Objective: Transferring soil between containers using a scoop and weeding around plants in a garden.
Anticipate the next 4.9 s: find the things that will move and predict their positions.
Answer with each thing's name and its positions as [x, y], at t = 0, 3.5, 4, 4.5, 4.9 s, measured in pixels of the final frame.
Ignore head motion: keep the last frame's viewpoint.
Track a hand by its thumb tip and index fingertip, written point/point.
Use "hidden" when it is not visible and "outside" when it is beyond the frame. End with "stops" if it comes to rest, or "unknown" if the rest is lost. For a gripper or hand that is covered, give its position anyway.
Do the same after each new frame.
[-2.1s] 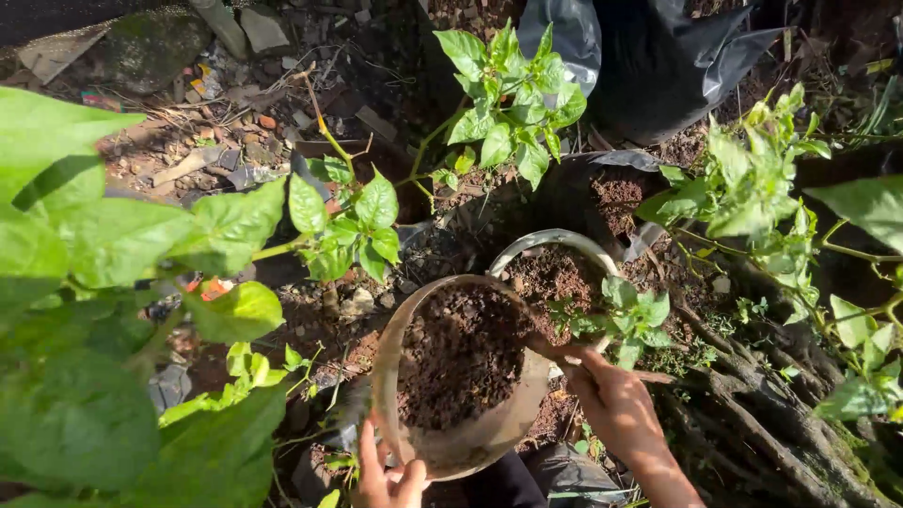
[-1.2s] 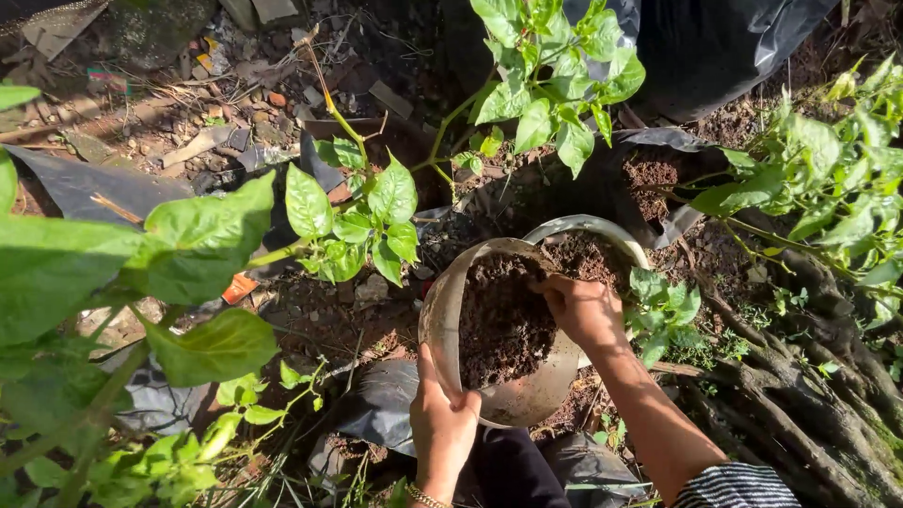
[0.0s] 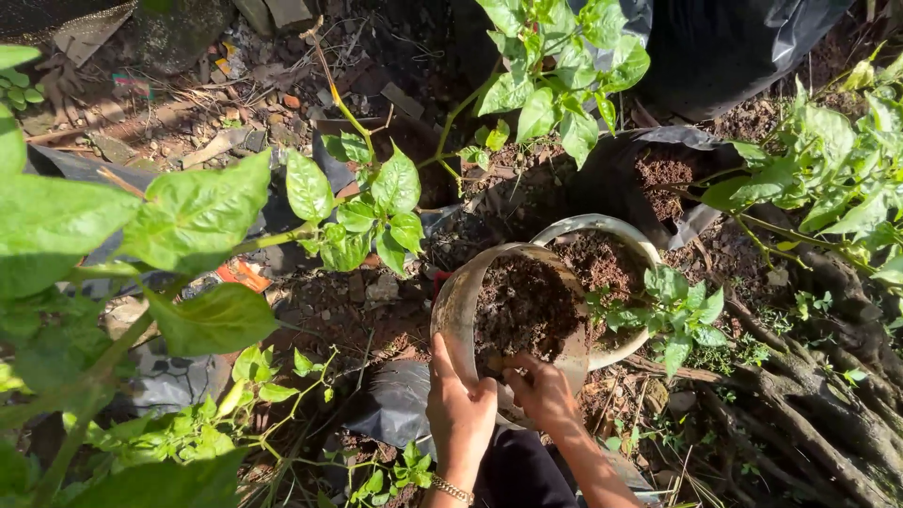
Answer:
dirty beige plastic bucket of soil: [509, 332] hidden hidden hidden [410, 404]
small wooden-handled scoop: [497, 363] [394, 232] [384, 227] [385, 226] [448, 360]
right hand: [508, 375]/[500, 367] [399, 254]/[402, 247] [390, 240]/[384, 227] [395, 239]/[395, 228] [473, 372]/[458, 359]

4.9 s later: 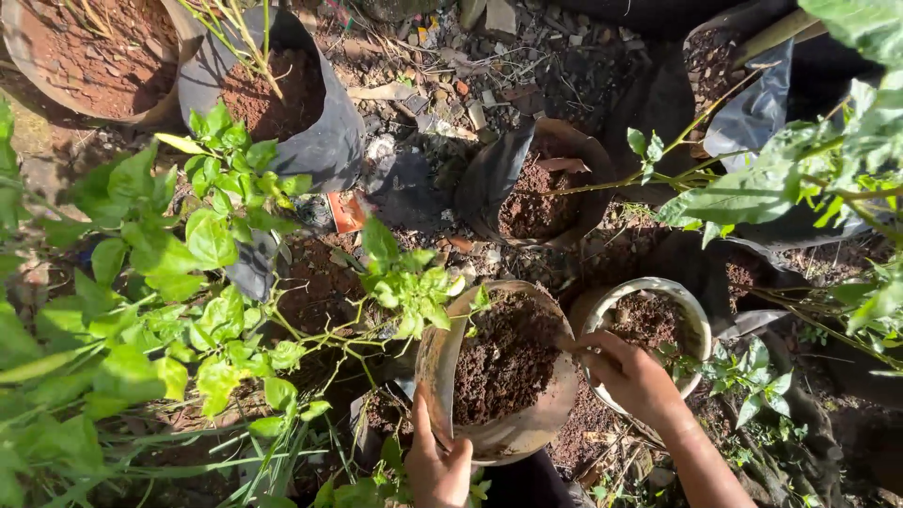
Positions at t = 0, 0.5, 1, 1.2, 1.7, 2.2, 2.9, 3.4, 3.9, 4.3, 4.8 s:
dirty beige plastic bucket of soil: [497, 373] [507, 379] [499, 431] [510, 429] [532, 365] [516, 332] [525, 331] [499, 332] [494, 335] [501, 332] [503, 330]
small wooden-handled scoop: [566, 343] [514, 325] [482, 399] [489, 425] [514, 383] [584, 278] [576, 354] [528, 354] [528, 336] [515, 330] [514, 319]
left hand: [458, 439]/[415, 388] [466, 452]/[420, 397] [455, 489]/[424, 425] [462, 487]/[438, 419] [490, 424]/[445, 371] [476, 393]/[425, 351] [492, 392]/[437, 346] [462, 395]/[413, 350] [462, 399]/[414, 356] [469, 400]/[423, 356] [471, 399]/[418, 355]
right hand: [591, 359]/[574, 345] [533, 328]/[529, 330] [481, 408]/[484, 411] [494, 429]/[507, 423] [527, 389]/[520, 394] [607, 288]/[590, 286] [586, 350]/[574, 354] [551, 363]/[538, 368] [545, 346]/[535, 324] [520, 331]/[517, 336] [528, 332]/[512, 319]

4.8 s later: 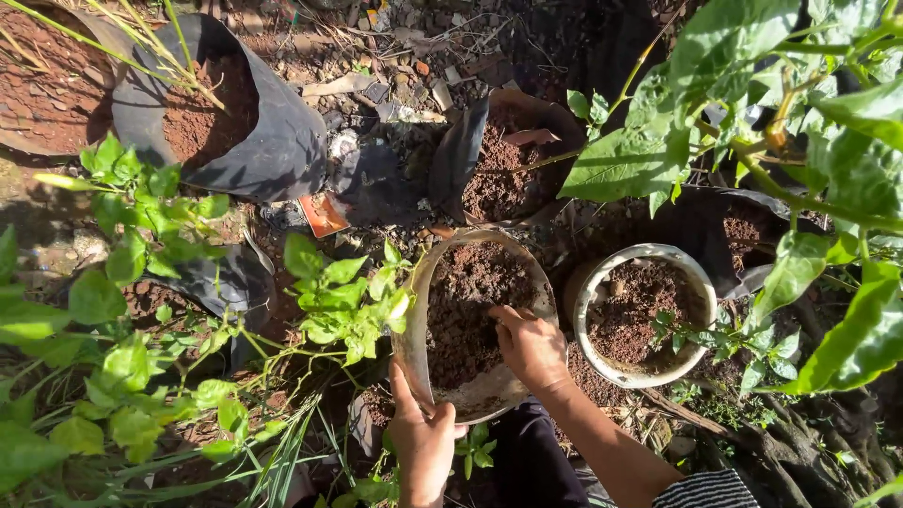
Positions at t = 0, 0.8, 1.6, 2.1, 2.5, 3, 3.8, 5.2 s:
dirty beige plastic bucket of soil: [476, 325] [491, 312] [493, 312] [492, 297] [486, 297] [489, 301] [497, 315] [498, 302]
small wooden-handled scoop: [491, 310] [507, 274] [506, 288] [516, 264] [526, 234] [559, 278] [501, 287] [527, 228]
left hand: [446, 400]/[390, 360] [458, 380]/[403, 343] [465, 385]/[408, 346] [462, 373]/[407, 336] [459, 369]/[407, 337] [458, 370]/[402, 334] [458, 398]/[407, 345] [464, 368]/[415, 328]
right hand: [506, 323]/[489, 311] [518, 289]/[505, 277] [516, 304]/[507, 306] [526, 280]/[512, 266] [540, 264]/[530, 247] [589, 289]/[566, 291] [511, 295]/[509, 285] [540, 222]/[520, 226]

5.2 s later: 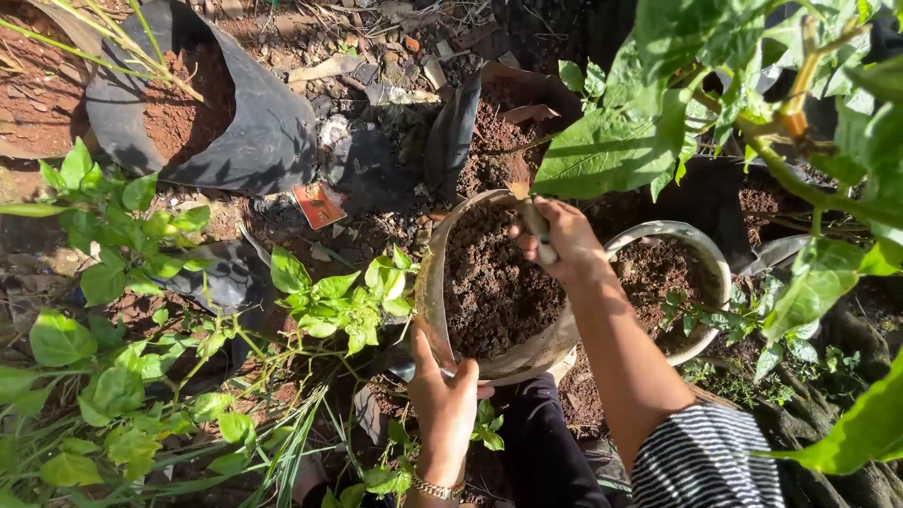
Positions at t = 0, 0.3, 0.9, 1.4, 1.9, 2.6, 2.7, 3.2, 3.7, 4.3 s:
dirty beige plastic bucket of soil: [499, 288] [501, 300] [500, 282] [503, 289] [507, 291] [504, 301] [504, 304] [496, 311] [495, 307] [497, 298]
small wooden-handled scoop: [528, 209] [536, 249] [540, 171] [498, 281] [576, 237] [477, 290] [470, 299] [473, 329] [545, 224] [547, 206]
left hand: [466, 358]/[414, 318] [470, 363]/[412, 322] [472, 361]/[413, 316] [469, 364]/[415, 323] [466, 365]/[417, 310] [451, 373]/[404, 319] [452, 374]/[403, 320] [447, 380]/[396, 332] [446, 375]/[397, 330] [442, 369]/[400, 328]
right hand: [541, 202]/[521, 207] [550, 247]/[541, 254] [549, 210]/[546, 207] [520, 297]/[514, 289] [597, 250]/[582, 247] [483, 296]/[477, 291] [479, 307]/[471, 304] [482, 333]/[476, 330] [559, 228]/[557, 254] [546, 187]/[527, 208]

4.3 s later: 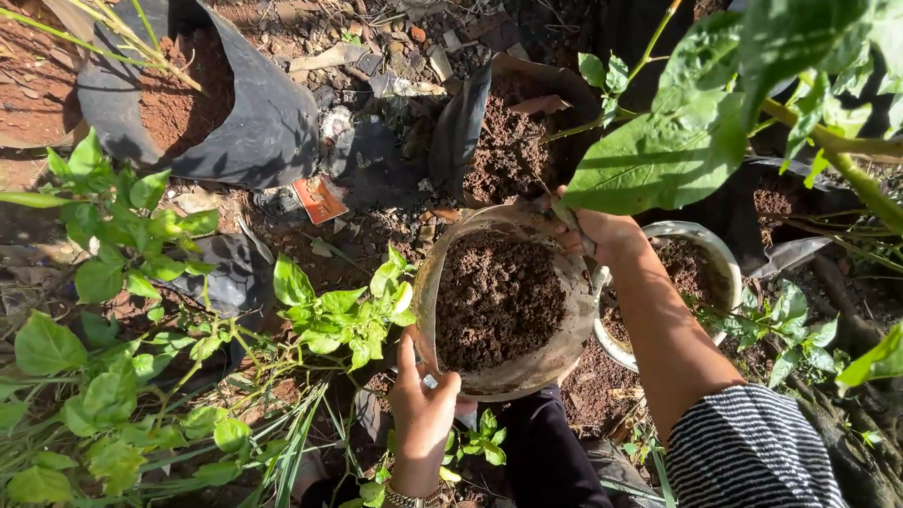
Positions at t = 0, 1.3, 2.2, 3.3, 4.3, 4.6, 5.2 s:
dirty beige plastic bucket of soil: [504, 302] [501, 275] [511, 283] [495, 282] [505, 261] [500, 269] [484, 296]
small wooden-handled scoop: [557, 207] [526, 255] [486, 267] [565, 205] [536, 258] [544, 242] [497, 271]
left hand: [448, 375]/[404, 332] [463, 350]/[410, 315] [463, 360]/[411, 309] [451, 357]/[400, 315] [467, 338]/[409, 300] [460, 348]/[405, 307] [445, 374]/[394, 326]
right hand: [556, 188]/[536, 209] [540, 277]/[527, 256] [502, 274]/[490, 266] [579, 213]/[571, 195] [555, 286]/[543, 261] [555, 250]/[544, 242] [506, 283]/[504, 273]

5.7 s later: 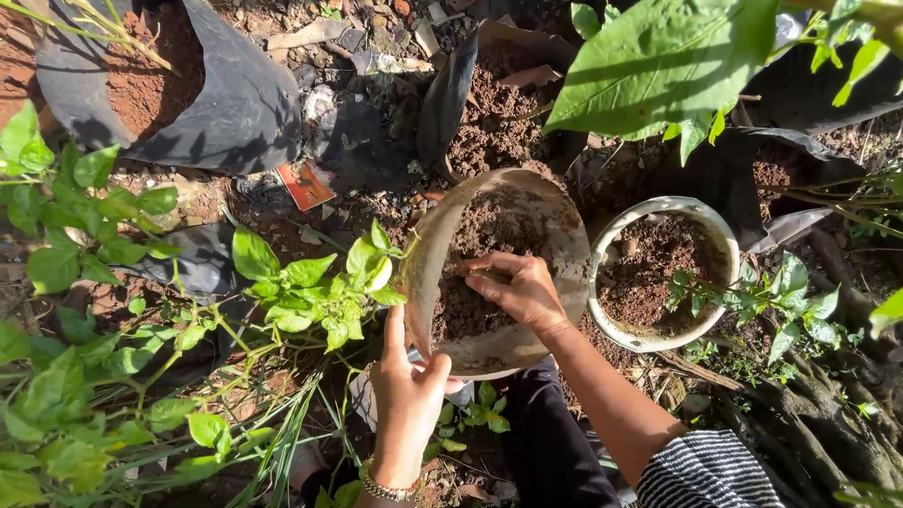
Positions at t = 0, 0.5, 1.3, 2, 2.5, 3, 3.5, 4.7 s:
dirty beige plastic bucket of soil: [498, 274] [495, 273] [502, 241] [507, 245] [498, 259] [501, 275] [502, 269] [499, 257]
small wooden-handled scoop: [463, 268] [472, 300] [529, 164] [508, 244] [535, 236] [491, 266] [471, 289] [544, 201]
left hand: [442, 354]/[394, 304] [442, 350]/[398, 307] [460, 323]/[402, 288] [461, 324]/[410, 275] [453, 339]/[401, 287] [453, 354]/[401, 297] [448, 351]/[397, 301] [462, 331]/[403, 293]
right hand: [467, 285]/[464, 270] [485, 310]/[474, 292] [538, 212]/[530, 179] [526, 269]/[514, 251] [535, 251]/[533, 243] [498, 279]/[497, 270] [479, 302]/[474, 291] [550, 238]/[545, 205]

